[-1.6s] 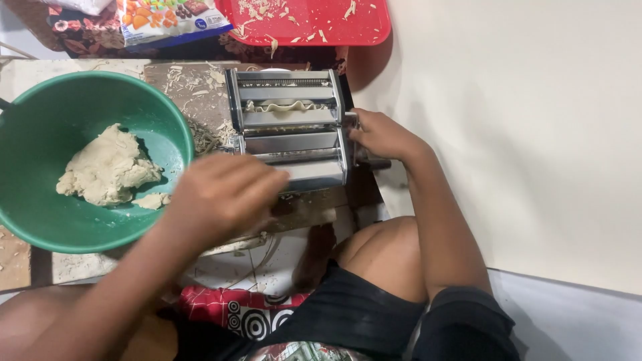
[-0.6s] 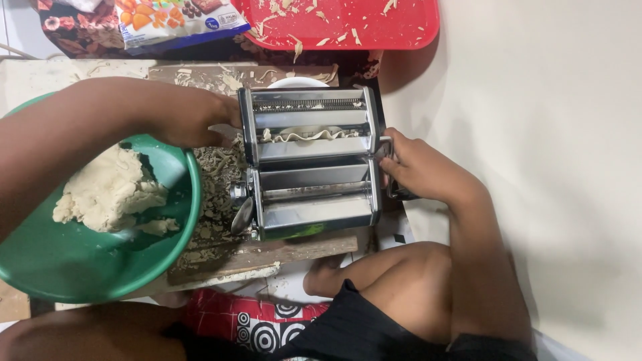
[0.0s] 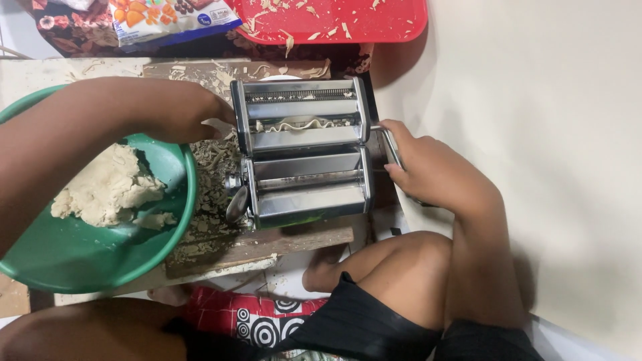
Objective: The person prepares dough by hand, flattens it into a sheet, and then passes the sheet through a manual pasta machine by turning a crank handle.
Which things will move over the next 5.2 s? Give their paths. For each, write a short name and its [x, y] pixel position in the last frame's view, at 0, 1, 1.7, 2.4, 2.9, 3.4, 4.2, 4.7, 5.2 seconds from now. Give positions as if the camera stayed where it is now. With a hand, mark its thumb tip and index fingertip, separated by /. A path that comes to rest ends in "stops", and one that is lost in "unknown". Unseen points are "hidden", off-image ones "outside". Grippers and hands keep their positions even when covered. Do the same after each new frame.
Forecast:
white plastic bowl: [281, 78] [279, 76] [247, 79] [156, 19] [224, 64] [257, 117] hidden hidden outside
pasta machine crank handle: [394, 155] [379, 112] [387, 167] [375, 150] [378, 168] stops
batch of pasta noodles: [303, 124] hidden hidden [156, 21] [244, 90] [261, 153] hidden hidden [255, 15]
left hand: [224, 134]/[231, 127] [224, 111]/[226, 99] [218, 88]/[203, 109] [33, 6]/[33, 37] [128, 71]/[156, 101] [89, 161]/[124, 139] [104, 163]/[136, 158] [112, 169]/[135, 158] [123, 168]/[143, 158]
right hand: [390, 170]/[383, 134] [393, 123]/[357, 95] [376, 154]/[367, 168] [370, 151]/[367, 151] [392, 77]/[366, 11] [308, 99]/[268, 95] unknown

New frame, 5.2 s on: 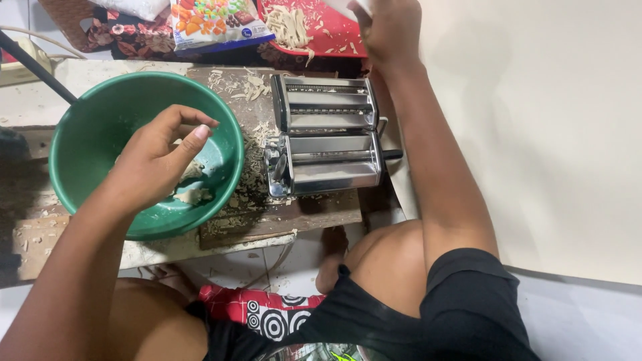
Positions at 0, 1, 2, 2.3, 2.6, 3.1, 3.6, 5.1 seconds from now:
white plastic bowl: [348, 7] hidden [271, 111] stops
large lump of dough: [189, 170] [167, 162] [172, 175] [161, 172] [156, 134] [165, 142] [171, 149] [134, 142]
left hand: [205, 129]/[213, 128] [176, 151]/[152, 128] [197, 191]/[161, 150] [175, 172]/[139, 158] [171, 154]/[125, 88] [189, 160]/[155, 156] [189, 167]/[150, 136] [168, 157]/[138, 133]
right hand: outside [336, 96]/[328, 96] [298, 155]/[290, 149] [256, 157]/[243, 156] [181, 158]/[162, 110] [171, 135]/[193, 132] [180, 168]/[193, 140] [167, 139]/[172, 124]

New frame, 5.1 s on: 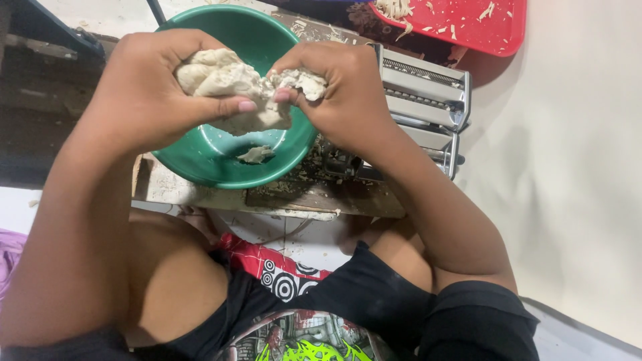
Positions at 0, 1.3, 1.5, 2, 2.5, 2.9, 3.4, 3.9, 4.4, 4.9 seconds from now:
large lump of dough: [229, 88] [214, 103] stops
small piece of dough: [301, 84] [347, 143] [353, 154] [336, 158] [328, 142] [338, 142] [343, 132] [347, 136] [344, 152] [347, 155]
left hand: [253, 111]/[228, 77] [343, 157]/[319, 175] [342, 166]/[306, 180] [339, 180]/[314, 180] [337, 161]/[309, 182] [329, 147]/[308, 177] [311, 142]/[305, 177] [335, 173]/[308, 193] [347, 165]/[334, 183] [341, 155]/[315, 184]
right hand: [264, 93]/[272, 79] [352, 149]/[354, 145] [365, 156]/[368, 165] [345, 160]/[353, 173] [349, 155]/[326, 157] [347, 141]/[329, 154] [337, 154]/[330, 190] [360, 150]/[348, 198] [347, 156]/[344, 194] [356, 147]/[327, 179]

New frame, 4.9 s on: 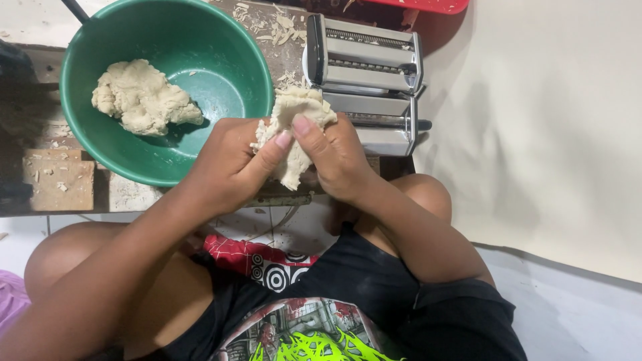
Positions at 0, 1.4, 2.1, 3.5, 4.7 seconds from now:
small piece of dough: [295, 132] [276, 147] [300, 129] [292, 141] [304, 130]
left hand: [286, 132]/[269, 166] [269, 100]/[267, 142] [297, 134]/[276, 168] [255, 149]/[271, 152] [291, 139]/[275, 161]
right hand: [302, 122]/[282, 161] [290, 121]/[286, 162] [328, 91]/[314, 125] [284, 133]/[283, 123] [306, 115]/[310, 99]

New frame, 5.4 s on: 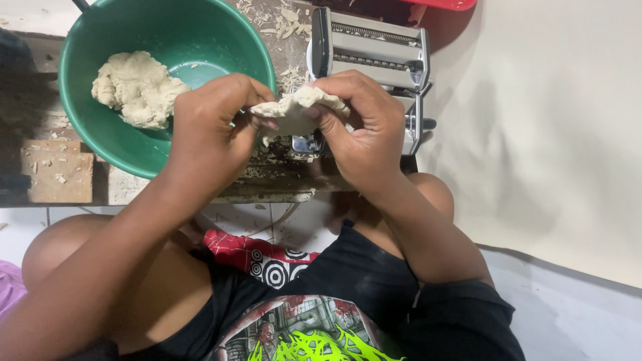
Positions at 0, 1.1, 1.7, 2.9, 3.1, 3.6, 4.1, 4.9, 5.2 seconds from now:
small piece of dough: [298, 110] [297, 112] [298, 123] [284, 115] [279, 117] [284, 123] [291, 133] [296, 112] [296, 109]
left hand: [246, 118]/[264, 116] [276, 107]/[279, 96] [285, 118]/[272, 125] [286, 118]/[282, 99] [256, 112]/[266, 109] [259, 125]/[282, 119] [293, 131]/[267, 138] [294, 159]/[291, 138] [285, 146]/[286, 123]
right hand: [306, 107]/[312, 90] [304, 101]/[307, 90] [297, 103]/[306, 98] [293, 109]/[293, 104] [277, 125]/[286, 113] [294, 122]/[289, 113] [298, 109]/[319, 133] [314, 92]/[311, 110] [316, 99]/[309, 105]

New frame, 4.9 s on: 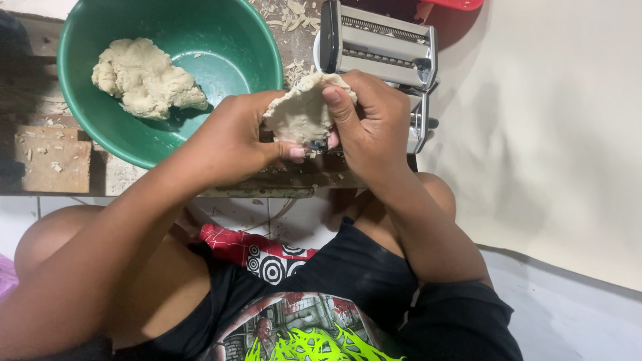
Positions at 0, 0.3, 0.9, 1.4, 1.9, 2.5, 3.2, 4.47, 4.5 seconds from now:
small piece of dough: [306, 108] [306, 105] [299, 98] [263, 89] [251, 71] [203, 41] [239, 34] [254, 113] [252, 112]
left hand: [301, 156]/[299, 134] [292, 142]/[294, 119] [292, 99]/[294, 122] [221, 75]/[291, 49] [250, 67]/[256, 44] [215, 27]/[186, 45] [248, 62]/[232, 92] [243, 76]/[228, 103] [241, 74]/[226, 100]
right hand: [329, 89]/[323, 107] [331, 96]/[320, 102] [316, 91]/[320, 64] [306, 113]/[279, 93] [301, 111]/[297, 74] [211, 62]/[206, 43] [254, 22]/[255, 43] [259, 70]/[295, 101] [258, 71]/[292, 102]

